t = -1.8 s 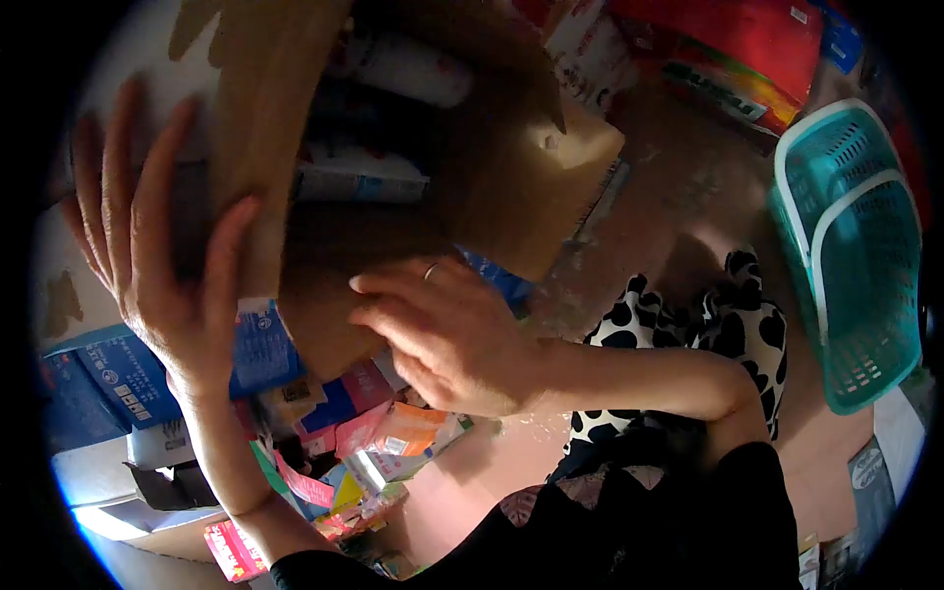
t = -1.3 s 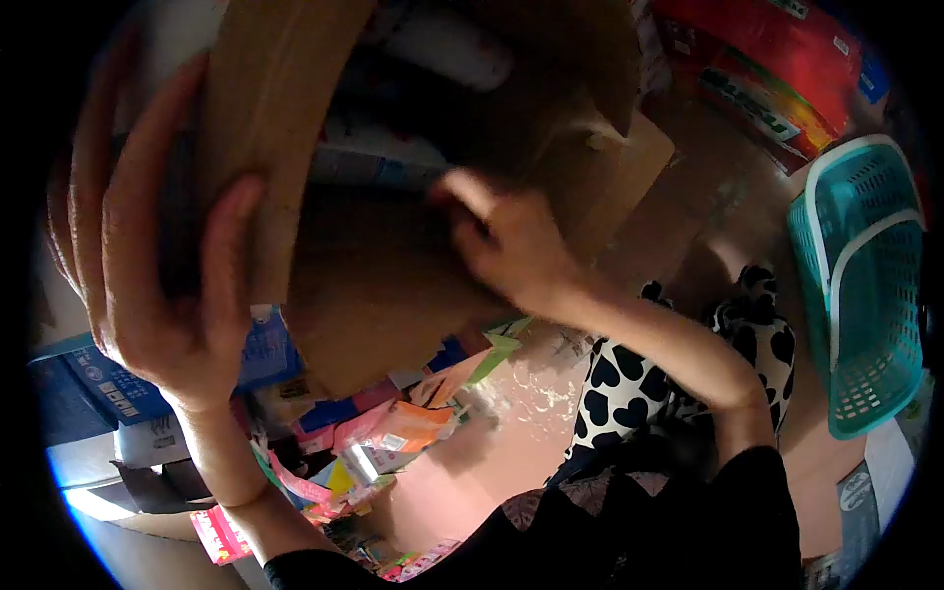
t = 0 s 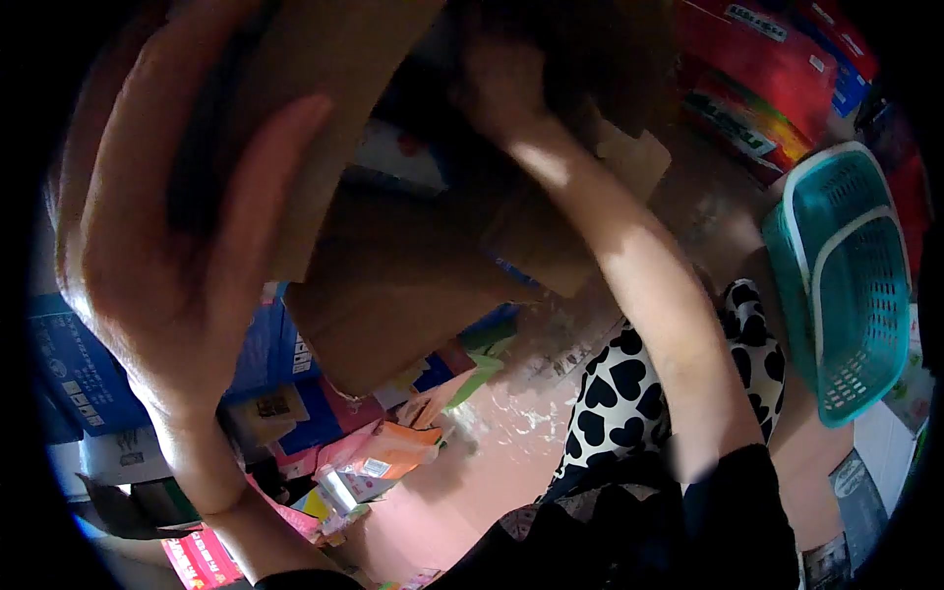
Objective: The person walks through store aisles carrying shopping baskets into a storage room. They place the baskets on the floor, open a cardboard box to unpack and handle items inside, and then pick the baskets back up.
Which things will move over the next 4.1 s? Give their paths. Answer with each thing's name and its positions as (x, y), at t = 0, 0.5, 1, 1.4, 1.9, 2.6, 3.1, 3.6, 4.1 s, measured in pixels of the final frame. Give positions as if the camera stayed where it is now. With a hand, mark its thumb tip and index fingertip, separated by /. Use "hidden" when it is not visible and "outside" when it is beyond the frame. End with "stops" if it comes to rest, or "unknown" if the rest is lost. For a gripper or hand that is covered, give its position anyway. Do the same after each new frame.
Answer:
brown cardboard box with pink flap: hidden hidden hidden hidden hidden (423, 179) (445, 125) (462, 153) (476, 133)
white drink bottle: hidden hidden hidden hidden (376, 180) (491, 204) (429, 138) hidden hidden
right hand: (459, 59)/(460, 47) (478, 142)/(490, 79) (473, 179)/(467, 126) (312, 90)/(294, 29) (326, 146)/(331, 56) (492, 302)/(494, 268) (439, 197)/(392, 143) (322, 124)/(310, 69) (378, 107)/(376, 20)

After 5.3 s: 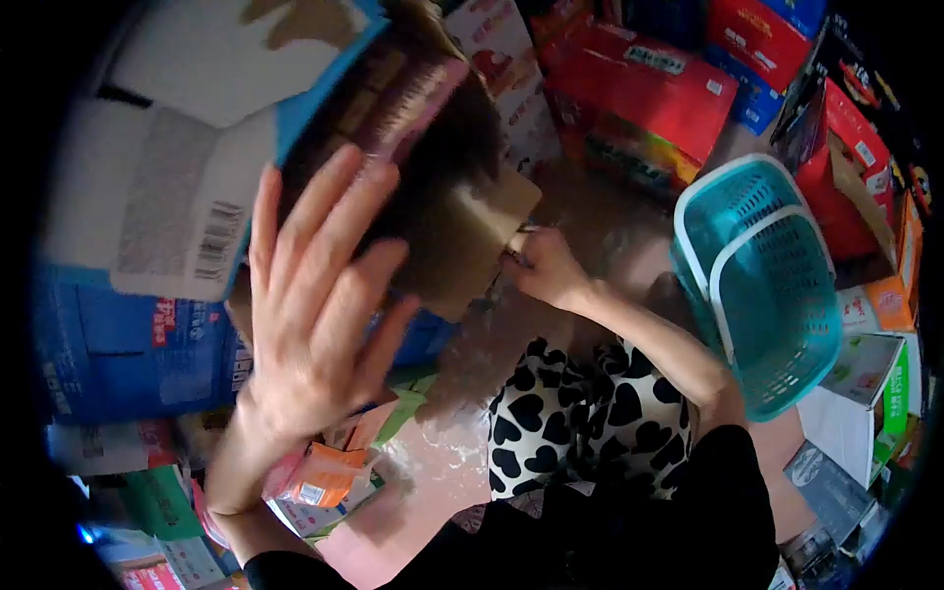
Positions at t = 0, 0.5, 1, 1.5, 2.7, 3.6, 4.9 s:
brown cardboard box with pink flap: (406, 192) (345, 194) (348, 225) (348, 225) (344, 234) (348, 221) (377, 217)
orange and blue cardboard box: hidden (433, 256) (473, 230) (456, 295) (439, 243) (447, 237) (463, 241)
blue and white cardboard box: hidden (524, 231) (524, 231) (524, 231) hidden hidden (501, 262)
left hand: (382, 302)/(381, 259) (470, 268)/(470, 253) (434, 275)/(444, 244) (441, 250)/(445, 224) (453, 283)/(423, 259) (426, 284)/(417, 260) (531, 322)/(517, 315)
right hand: (502, 258)/(500, 248) (478, 204)/(460, 202) (474, 258)/(456, 237) (473, 247)/(464, 239) (547, 261)/(533, 222) (537, 225)/(542, 204) (531, 262)/(523, 256)

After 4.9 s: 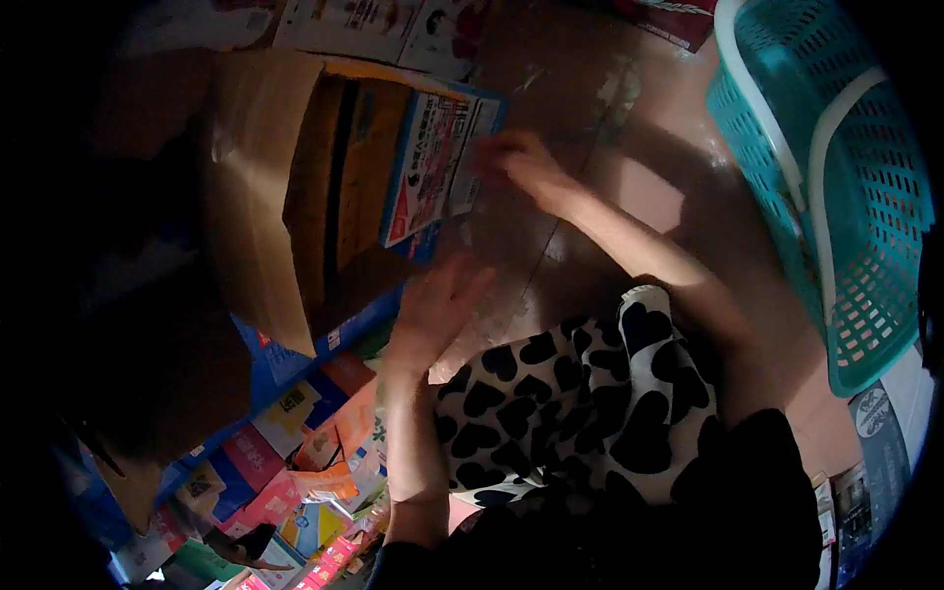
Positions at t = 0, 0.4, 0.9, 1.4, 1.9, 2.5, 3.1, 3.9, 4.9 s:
orange and blue cardboard box: (354, 177) (354, 177) (348, 187) (352, 191) (363, 197) (360, 176) (359, 160) (356, 164) (352, 166)
blue and white cardboard box: (443, 170) (445, 163) (443, 177) (441, 176) (449, 186) (445, 179) (439, 170) (449, 142) (449, 142)
left hand: (488, 271)/(472, 256) (412, 248)/(417, 239) (411, 248)/(398, 229) (409, 243)/(396, 222) (406, 254)/(394, 234) (391, 273)/(370, 260) (372, 263)/(356, 250) (349, 261)/(336, 247) (343, 222)/(353, 203)
right hand: (483, 159)/(471, 153) (467, 135)/(456, 135) (454, 120)/(448, 137) (451, 121)/(442, 127) (454, 146)/(444, 146) (464, 151)/(457, 144) (481, 138)/(476, 103) (342, 233)/(337, 218) (327, 185)/(321, 171)

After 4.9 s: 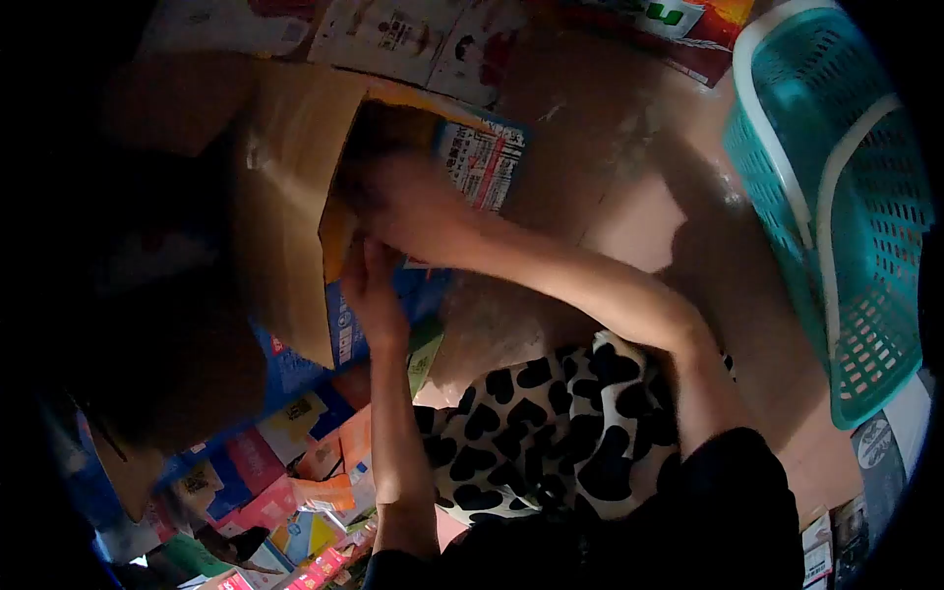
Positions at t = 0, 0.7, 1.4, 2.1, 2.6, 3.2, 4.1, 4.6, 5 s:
orange and blue cardboard box: (383, 184) (355, 199) stops
blue and white cardboard box: (479, 165) (468, 190) (470, 183) (465, 185) (459, 183) (447, 192) (457, 191) (469, 176) (470, 174)
left hand: (367, 239)/(377, 220) (485, 331)/(486, 307) (446, 264)/(428, 229) (460, 262)/(453, 225) (465, 273)/(469, 247) (464, 276)/(467, 248) (462, 276)/(464, 244) (463, 284)/(461, 261) (462, 275)/(465, 252)
right hand: (355, 200)/(350, 185) (463, 221)/(442, 203) (451, 235)/(435, 206) (481, 238)/(466, 224) (459, 211)/(446, 198) (444, 174)/(448, 136) (503, 165)/(496, 150) (432, 210)/(428, 201) (439, 226)/(444, 209)

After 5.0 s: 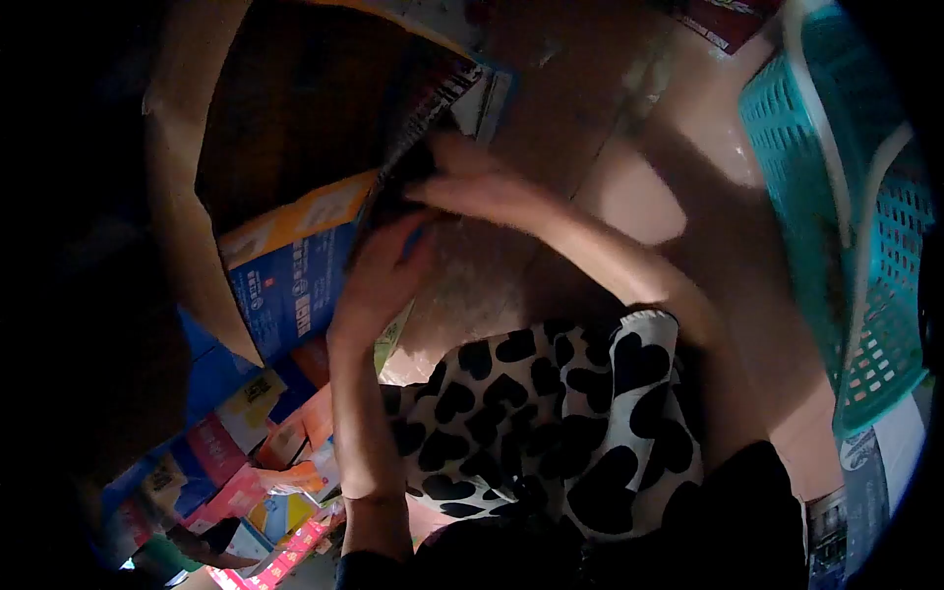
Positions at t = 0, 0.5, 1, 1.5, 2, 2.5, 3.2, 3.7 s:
blue and white cardboard box: (443, 118) (452, 113) (441, 112) (445, 112) (443, 102) (414, 106) (407, 131) (417, 146)
blue and white drink bottle: hidden (495, 208) (496, 206) (424, 182) (407, 164) (418, 156) (416, 182) hidden
left hand: (429, 237)/(434, 210) (432, 242)/(438, 214) (430, 243)/(433, 212) (429, 228)/(404, 179) (328, 223)/(351, 183) (303, 232)/(340, 183) (336, 238)/(359, 198) (361, 253)/(370, 268)
right hand: (403, 179)/(411, 159) (544, 307)/(542, 301) (541, 314)/(543, 314) (421, 198)/(410, 160) (412, 189)/(388, 117) (414, 166)/(390, 114) (440, 181)/(426, 151) (394, 172)/(387, 166)

